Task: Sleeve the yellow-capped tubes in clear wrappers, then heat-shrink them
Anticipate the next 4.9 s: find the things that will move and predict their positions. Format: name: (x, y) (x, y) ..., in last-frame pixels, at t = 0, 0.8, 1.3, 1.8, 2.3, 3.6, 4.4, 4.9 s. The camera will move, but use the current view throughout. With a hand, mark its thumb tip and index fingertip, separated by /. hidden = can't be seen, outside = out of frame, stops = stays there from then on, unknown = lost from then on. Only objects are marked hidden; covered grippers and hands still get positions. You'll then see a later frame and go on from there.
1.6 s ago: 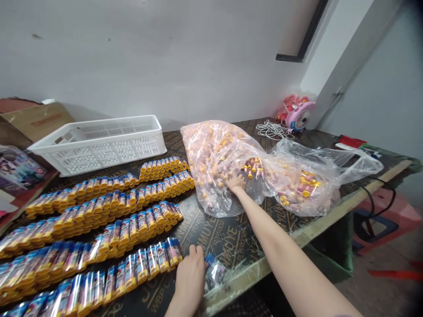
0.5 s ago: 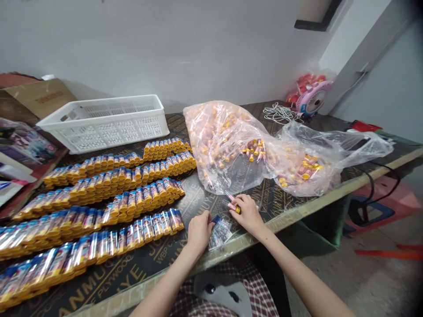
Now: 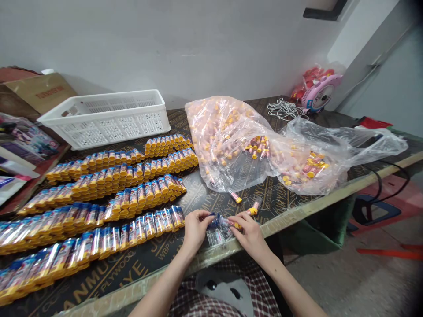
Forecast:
yellow-capped pink tube: (233, 224) (230, 218) (218, 231) (222, 248) (222, 248) hidden hidden hidden
yellow-capped pink tube: (235, 196) (235, 196) (235, 196) (235, 196) (235, 196) (235, 199) (238, 215) (227, 225)
clear wrapper with blue band: (214, 219) (209, 213) (209, 221) (220, 240) (220, 240) hidden hidden hidden
clear wrapper with blue band: hidden hidden hidden hidden hidden (221, 212) (214, 206) (213, 213)
left hand: (214, 217)/(213, 217) (203, 207)/(201, 218) (210, 215)/(210, 211) (224, 238)/(224, 242) (223, 237)/(222, 242) (223, 214)/(214, 212) (213, 205)/(211, 208) (207, 202)/(209, 211)
right hand: (233, 225)/(227, 220) (238, 229)/(235, 217) (230, 240)/(221, 225) (229, 261)/(221, 224) (228, 262)/(223, 223) (234, 201)/(233, 192) (247, 230)/(245, 218) (236, 240)/(231, 226)

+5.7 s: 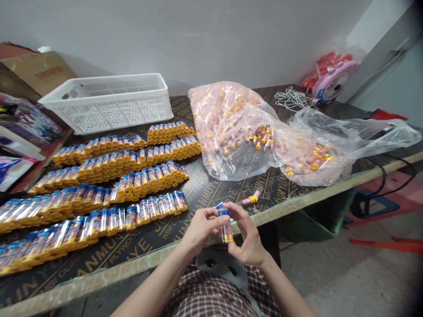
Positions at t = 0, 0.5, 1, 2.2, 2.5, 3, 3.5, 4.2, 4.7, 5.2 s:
yellow-capped pink tube: (226, 227) (220, 226) (132, 211) hidden hidden hidden hidden hidden hidden hidden
yellow-capped pink tube: (250, 200) (250, 200) hidden (242, 202) (237, 204) (235, 208) (223, 216) (226, 225) (223, 223) (170, 194)
clear wrapper with blue band: (225, 220) (219, 219) (132, 209) hidden hidden hidden hidden hidden hidden hidden
clear wrapper with blue band: hidden hidden hidden (220, 207) (215, 197) (215, 199) (217, 207) (224, 219) (222, 218) (169, 192)
left hand: (230, 218)/(228, 218) (226, 217)/(221, 219) (143, 203)/(132, 205) (213, 206)/(213, 208) (217, 200)/(209, 194) (210, 194)/(209, 199) (219, 203)/(219, 197) (230, 219)/(230, 220) (228, 218)/(226, 222) (178, 192)/(168, 188)
right hand: (232, 239)/(230, 206) (226, 239)/(229, 203) (240, 213)/(251, 189) (243, 205)/(241, 198) (244, 215)/(241, 202) (242, 221)/(239, 207) (234, 225)/(228, 207) (232, 239)/(232, 204) (228, 237)/(231, 203) (245, 201)/(253, 185)

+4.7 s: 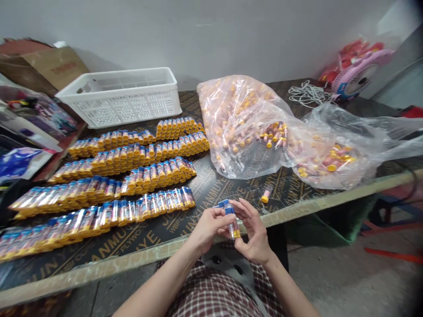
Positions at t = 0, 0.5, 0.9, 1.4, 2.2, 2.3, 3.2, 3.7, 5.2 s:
yellow-capped pink tube: (232, 222) (178, 190) (200, 193) stops
yellow-capped pink tube: (266, 195) (266, 195) (267, 195) (268, 193) (247, 193) (247, 194) (250, 207) (244, 206) (236, 227)
clear wrapper with blue band: (231, 217) (177, 188) (199, 191) stops
clear wrapper with blue band: hidden hidden hidden hidden hidden hidden (224, 208) (219, 196) (235, 221)
left hand: (238, 217)/(235, 221) (186, 188)/(176, 183) (223, 201)/(217, 201) (219, 205)/(218, 207) (221, 207)/(222, 209) (221, 207)/(222, 210) (221, 208)/(221, 210) (220, 194)/(218, 199) (242, 225)/(239, 226)
right hand: (236, 236)/(240, 202) (255, 201)/(264, 184) (261, 195)/(274, 186) (268, 196)/(268, 186) (254, 196)/(245, 192) (252, 197)/(245, 193) (253, 212)/(249, 204) (251, 220)/(249, 209) (242, 241)/(239, 207)

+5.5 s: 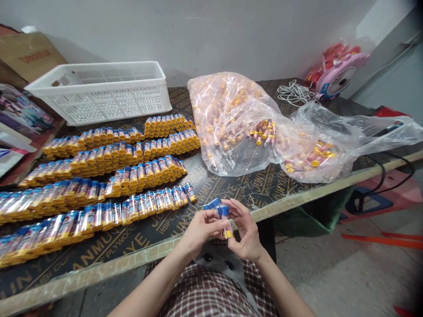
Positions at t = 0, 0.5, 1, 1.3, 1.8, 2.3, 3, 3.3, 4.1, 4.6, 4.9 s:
yellow-capped pink tube: (225, 224) (194, 191) (187, 192) (189, 193) (189, 193) (189, 193) (189, 193) (189, 193) (189, 193) (189, 193) hidden
yellow-capped pink tube: hidden hidden hidden hidden hidden hidden hidden (226, 170) (229, 174) (247, 192) (245, 200)
clear wrapper with blue band: (224, 217) (194, 188) (187, 189) (188, 191) (188, 191) (188, 191) (188, 191) (188, 191) (188, 191) (188, 191) hidden
clear wrapper with blue band: hidden hidden hidden hidden (218, 206) (227, 201) (227, 201) (227, 201) (226, 199) (222, 192) (219, 196)
left hand: (230, 222)/(229, 219) (202, 194)/(196, 193) (189, 187)/(185, 180) (203, 203)/(203, 204) (211, 208)/(212, 207) (221, 204)/(218, 207) (220, 204)/(222, 202) (221, 204)/(222, 202) (220, 202)/(223, 201) (220, 195)/(216, 191) (215, 190)/(212, 194)
right hand: (229, 236)/(231, 202) (213, 204)/(218, 179) (196, 191)/(194, 180) (231, 158)/(227, 154) (211, 138)/(213, 136) unknown

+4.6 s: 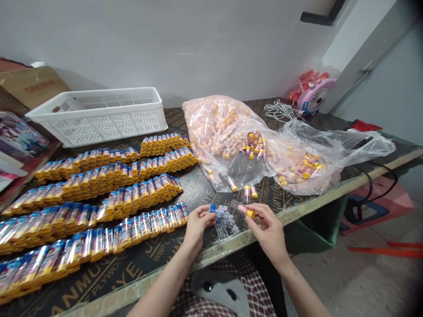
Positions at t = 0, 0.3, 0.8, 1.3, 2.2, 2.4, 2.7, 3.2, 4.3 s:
yellow-capped pink tube: (243, 210) (241, 219) (227, 226) (225, 238) (228, 244) (227, 242) (213, 205) (180, 183) (186, 185)
yellow-capped pink tube: (231, 183) (231, 183) (231, 183) (231, 183) (231, 183) (231, 183) (231, 183) (231, 183) (242, 208)
clear wrapper with blue band: (218, 210) (215, 215) (214, 216) (223, 231) (227, 237) (226, 235) (211, 202) (179, 182) (185, 183)
left hand: (216, 213)/(212, 209) (210, 208)/(208, 213) (206, 207)/(208, 213) (227, 228)/(228, 227) (232, 239)/(232, 239) (232, 237)/(231, 239) (210, 219)/(216, 222) (212, 231)/(215, 233) (220, 220)/(213, 219)
right hand: (247, 216)/(245, 210) (248, 233)/(246, 220) (237, 239)/(231, 226) (234, 247)/(235, 216) (234, 259)/(232, 219) (233, 259)/(231, 220) (218, 216)/(212, 187) (186, 191)/(173, 175) (243, 208)/(241, 205)

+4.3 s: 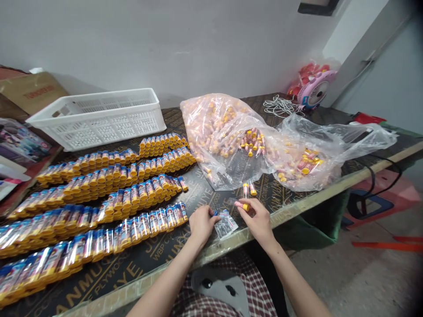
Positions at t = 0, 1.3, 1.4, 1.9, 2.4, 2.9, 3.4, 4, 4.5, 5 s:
yellow-capped pink tube: (240, 205) (241, 216) (239, 217) (234, 222) (236, 222) (222, 230) (227, 240) (226, 239) (192, 178) (187, 182)
clear wrapper with blue band: (220, 214) (217, 210) (217, 210) (213, 208) (215, 214) (217, 221) (225, 234) (224, 232) (191, 177) (186, 180)
left hand: (219, 217)/(212, 217) (214, 208)/(212, 218) (213, 208)/(211, 219) (212, 209)/(210, 209) (207, 208)/(205, 215) (219, 218)/(217, 215) (227, 229)/(229, 235) (226, 228)/(226, 235) (219, 223)/(216, 217) (213, 222)/(216, 221)
right hand: (241, 206)/(239, 203) (248, 230)/(245, 217) (246, 230)/(243, 218) (242, 234)/(239, 223) (243, 236)/(241, 223) (234, 241)/(227, 224) (234, 254)/(228, 217) (232, 254)/(227, 216) (197, 186)/(187, 167) (199, 185)/(188, 168)

